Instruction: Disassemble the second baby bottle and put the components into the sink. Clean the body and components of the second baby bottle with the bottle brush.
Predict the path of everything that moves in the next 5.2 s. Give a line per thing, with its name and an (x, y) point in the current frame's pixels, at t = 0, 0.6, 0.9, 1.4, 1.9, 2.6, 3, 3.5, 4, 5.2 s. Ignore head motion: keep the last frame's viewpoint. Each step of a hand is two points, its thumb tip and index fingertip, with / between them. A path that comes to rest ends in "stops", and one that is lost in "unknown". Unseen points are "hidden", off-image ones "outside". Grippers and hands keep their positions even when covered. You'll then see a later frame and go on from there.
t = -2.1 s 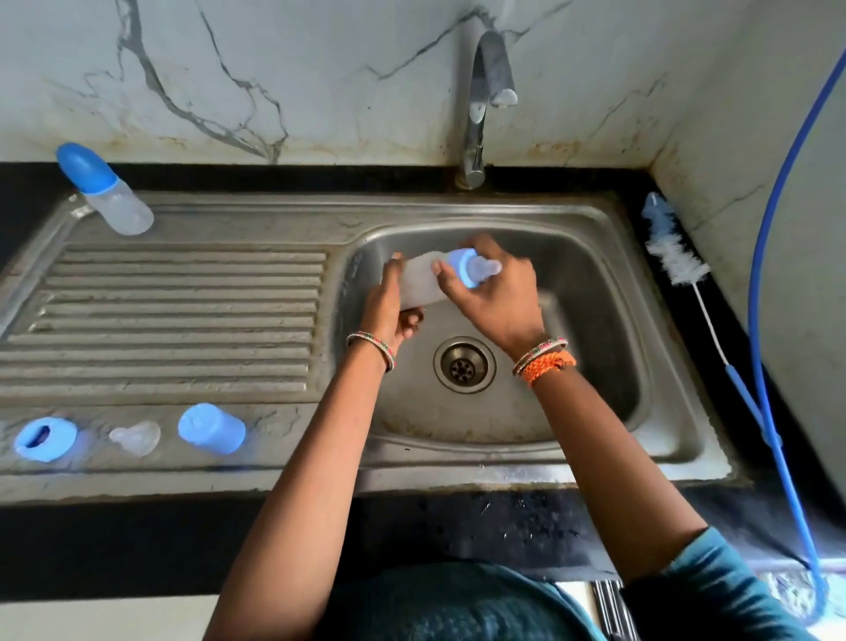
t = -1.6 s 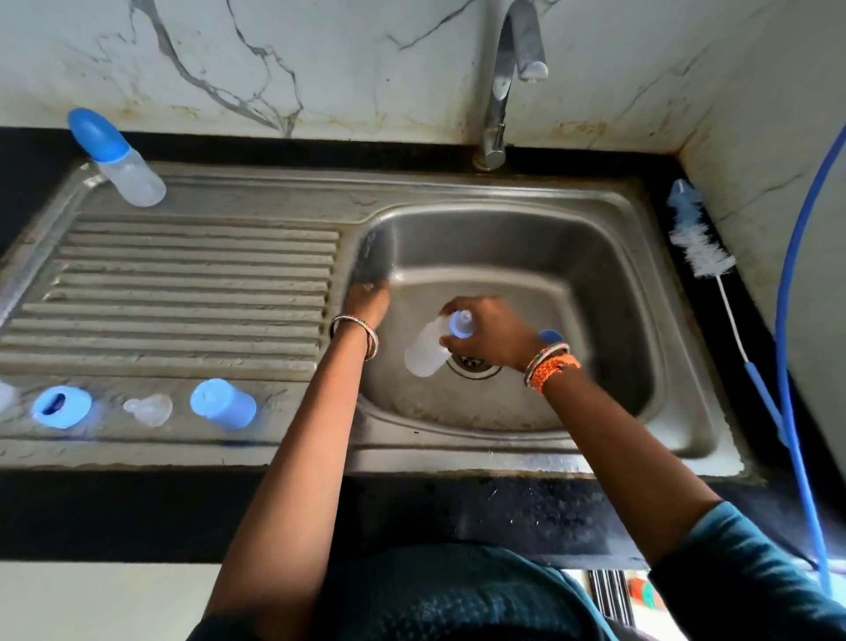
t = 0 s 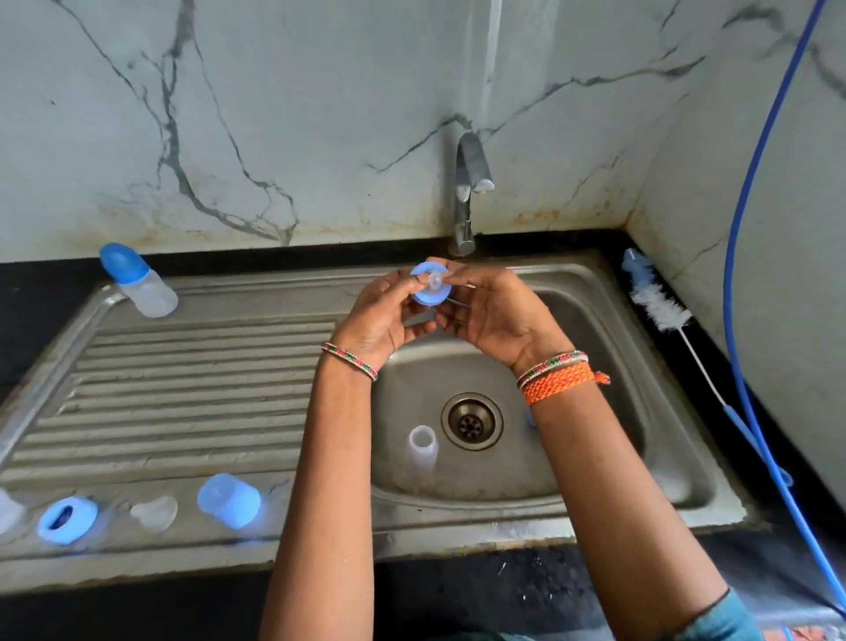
clear baby bottle body: (422, 448) (422, 448) (422, 448) (422, 448) (422, 448) (422, 448) (422, 448) (422, 448) (422, 448) (448, 365)
blue bottle collar ring: (430, 284) (463, 268) (484, 265) (456, 281) (438, 298) (444, 316) (473, 335) (457, 340) (459, 369) hidden
clear silicone nipple: (434, 279) (468, 260) (487, 259) (454, 278) (430, 302) (424, 318) (421, 331) (424, 347) (417, 377) hidden
left hand: (431, 278)/(435, 273) (456, 252)/(456, 265) (475, 261)/(473, 262) (460, 274)/(454, 277) (442, 303)/(451, 289) (429, 308)/(428, 301) (417, 331)/(412, 321) (417, 352)/(423, 344) (409, 390)/(416, 380) (431, 366)/(429, 380)
right hand: (442, 281)/(423, 267) (472, 259)/(457, 251) (483, 261)/(474, 247) (459, 272)/(449, 267) (427, 295)/(436, 285) (455, 312)/(450, 303) (480, 340)/(469, 326) (457, 359)/(447, 347) (461, 366)/(466, 366) (451, 368)/(454, 346)

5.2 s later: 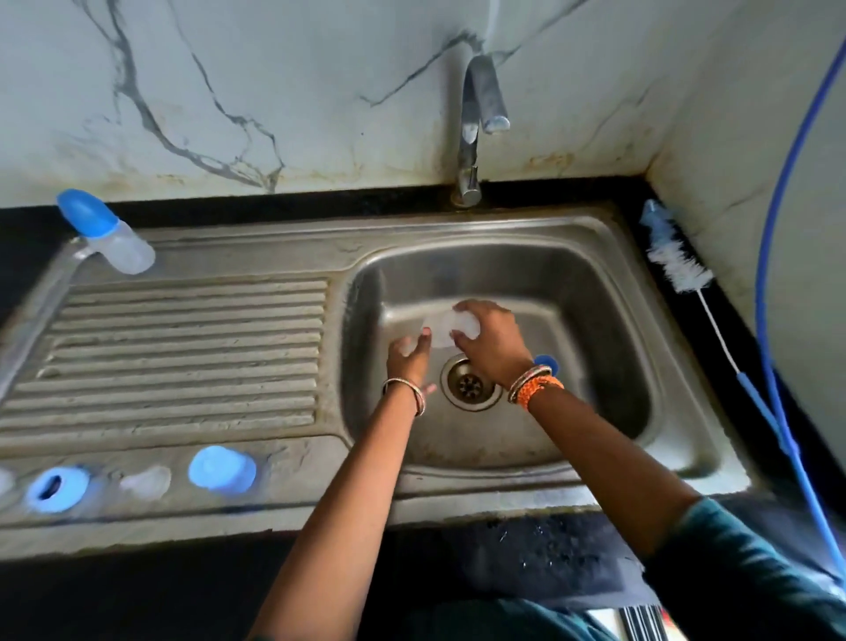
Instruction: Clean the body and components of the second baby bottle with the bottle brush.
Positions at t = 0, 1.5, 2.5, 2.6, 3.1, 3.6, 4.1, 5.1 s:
clear baby bottle body: (449, 328) (343, 272) (361, 288) (353, 285) (352, 272) (331, 289) (330, 298) (325, 287)
blue and white bottle brush: (713, 321) (538, 303) (483, 328) (488, 301) (472, 330) (462, 299) (464, 303) (456, 322)
left hand: (432, 329)/(430, 343) (326, 269)/(353, 266) (366, 283)/(378, 278) (346, 275)/(365, 277) (344, 268)/(363, 264) (319, 279)/(337, 288) (322, 287)/(331, 297) (317, 282)/(322, 282)
right hand: (453, 331)/(457, 308) (572, 311)/(560, 304) (503, 325)/(504, 338) (513, 311)/(524, 289) (530, 367)/(508, 373) (558, 303)/(551, 298) (538, 316)/(541, 288) (554, 338)/(550, 365)

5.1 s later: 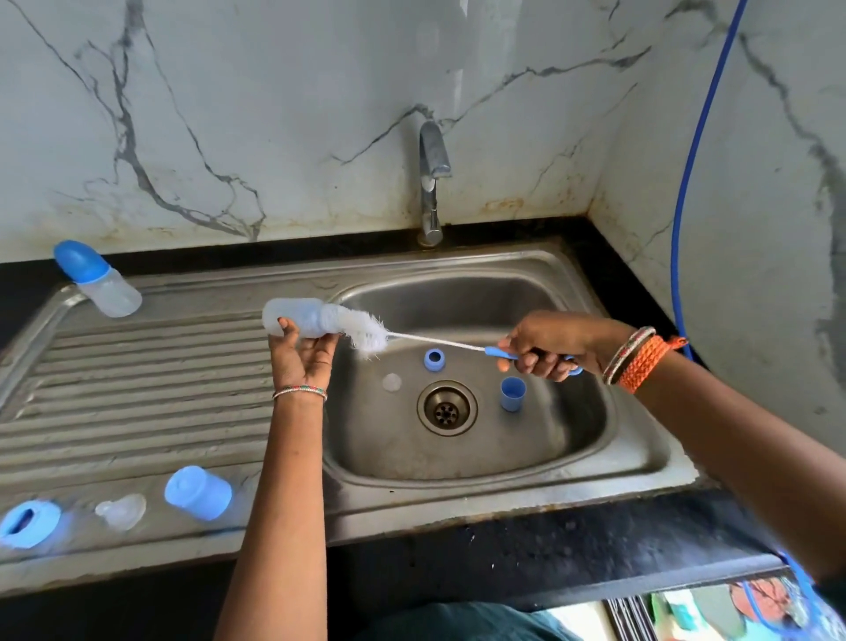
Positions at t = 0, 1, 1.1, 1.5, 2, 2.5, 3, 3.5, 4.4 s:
clear baby bottle body: (301, 317) (303, 325) (305, 329) (311, 321) (316, 324) (311, 327) (316, 332) (318, 329) (330, 324)
blue and white bottle brush: (418, 338) (423, 345) (423, 334) (428, 327) (429, 340) (424, 341) (430, 328) (429, 326) (445, 353)
left hand: (294, 312)/(299, 314) (297, 319)/(304, 324) (296, 319)/(302, 327) (298, 318)/(312, 318) (301, 316)/(308, 321) (300, 317)/(305, 323) (304, 322)/(315, 327) (304, 321)/(315, 327) (316, 321)/(333, 323)
right hand: (503, 347)/(501, 370) (490, 347)/(491, 367) (506, 347)/(513, 322) (496, 342)/(517, 361) (496, 345)/(511, 337) (495, 359)/(503, 332) (490, 344)/(507, 328) (515, 314)/(506, 316) (514, 370)/(493, 380)

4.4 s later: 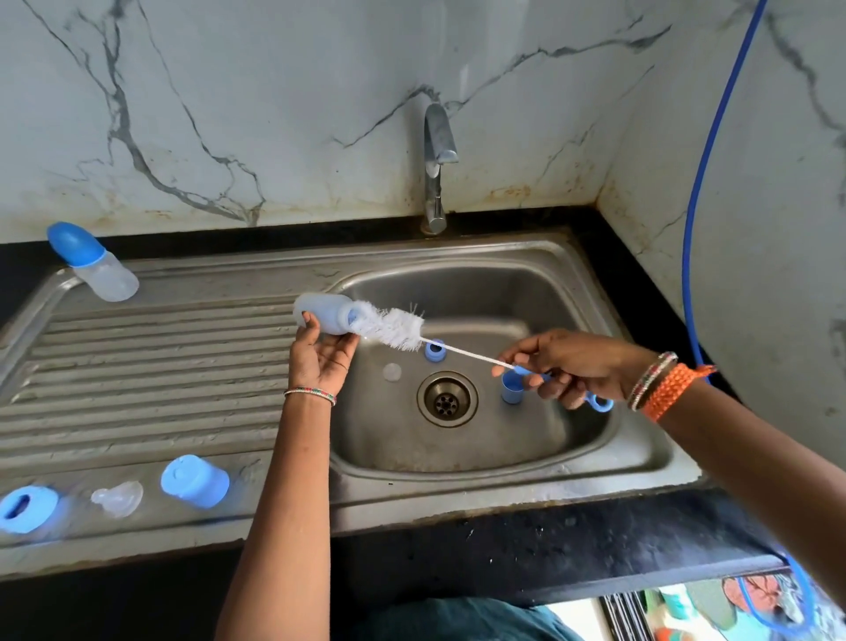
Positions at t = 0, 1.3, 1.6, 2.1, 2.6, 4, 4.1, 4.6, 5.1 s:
clear baby bottle body: (330, 313) (407, 348) (396, 411) stops
blue bottle collar ring: (435, 350) (435, 350) (435, 350) (435, 350) (435, 350) (348, 310) (354, 306) (343, 302) (351, 310)
blue and white bottle brush: (447, 346) (382, 271) (402, 282) (412, 285) (422, 277) (471, 334) (478, 332) stops
left hand: (316, 310)/(333, 313) (417, 367)/(400, 331) (398, 433)/(391, 392) (362, 409)/(381, 386) (401, 369)/(397, 349) (342, 301)/(363, 307) (340, 300)/(367, 307) (330, 287)/(352, 303) (341, 291)/(357, 311)
right hand: (518, 365)/(496, 375) (400, 314)/(407, 319) (426, 313)/(427, 323) (454, 309)/(441, 322) (486, 305)/(469, 288) (545, 361)/(537, 352) (549, 364)/(541, 353) (558, 361)/(549, 351) (576, 350)/(553, 327)

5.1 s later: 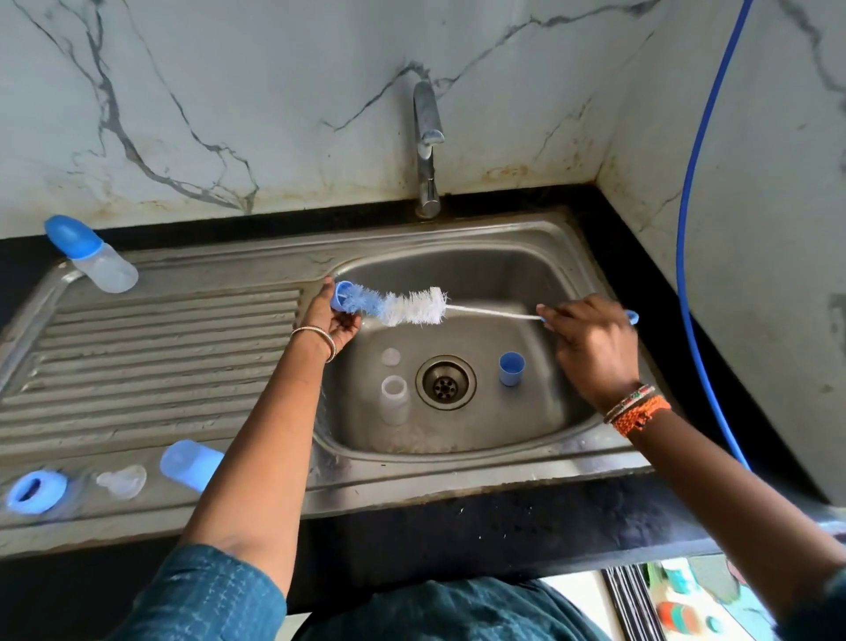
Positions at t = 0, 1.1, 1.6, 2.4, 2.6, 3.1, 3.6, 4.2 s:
blue bottle collar ring: (344, 296) (345, 294) (339, 294) (327, 283) (324, 275) (313, 270) (319, 267) (313, 261)
blue and white bottle brush: (468, 309) (456, 308) (448, 323) (447, 279) (432, 320) (428, 305) (419, 267) (431, 265)
left hand: (334, 277)/(351, 297) (332, 281)/(348, 294) (331, 273)/(347, 283) (314, 258)/(340, 269) (316, 251)/(332, 264) (297, 249)/(328, 255) (307, 253)/(337, 278) (299, 246)/(329, 267)
right hand: (568, 331)/(544, 309) (530, 330)/(528, 329) (504, 340)/(514, 352) (545, 294)/(539, 289) (513, 337)/(525, 359) (505, 304)/(508, 323) (537, 276)/(508, 260) (525, 273)/(519, 274)

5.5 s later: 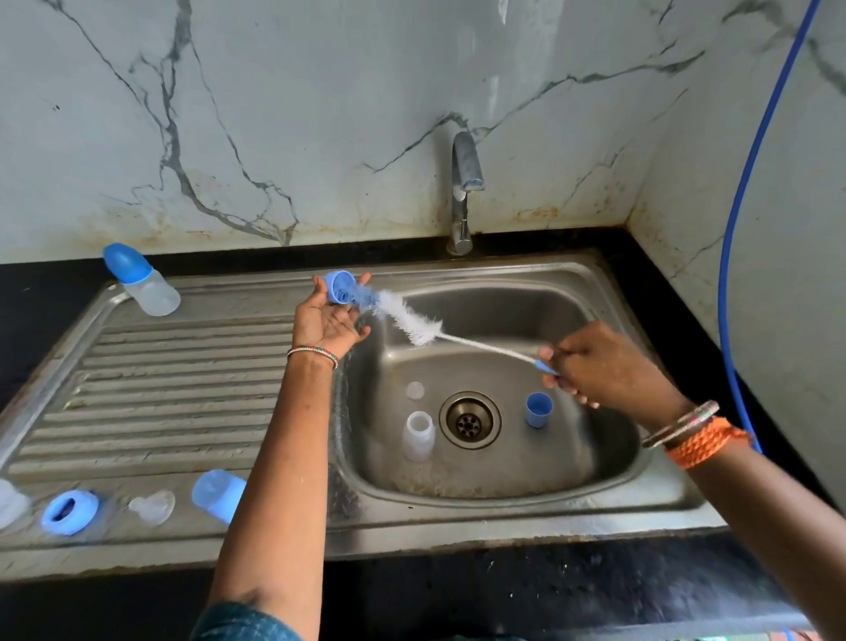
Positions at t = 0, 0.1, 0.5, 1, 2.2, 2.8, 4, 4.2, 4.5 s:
blue bottle collar ring: (340, 287) (341, 286) (344, 288) (339, 291) (355, 309) (344, 296) (452, 362) (447, 371) (447, 372)
blue and white bottle brush: (460, 341) (455, 349) (460, 345) (457, 323) (465, 312) (460, 311) (518, 311) (493, 321) (489, 321)
left hand: (326, 275)/(354, 278) (326, 274)/(354, 276) (330, 273)/(354, 278) (324, 275)/(357, 277) (346, 290)/(360, 306) (334, 277)/(349, 288) (454, 377)/(451, 359) (451, 383)/(445, 360) (417, 393)/(417, 385)
right hand: (536, 347)/(551, 380) (526, 362)/(541, 401) (529, 351)/(538, 386) (536, 346)/(539, 369) (555, 330)/(538, 318) (545, 336)/(527, 319) (581, 341)/(572, 332) (551, 348)/(546, 336) (546, 348)/(543, 338)

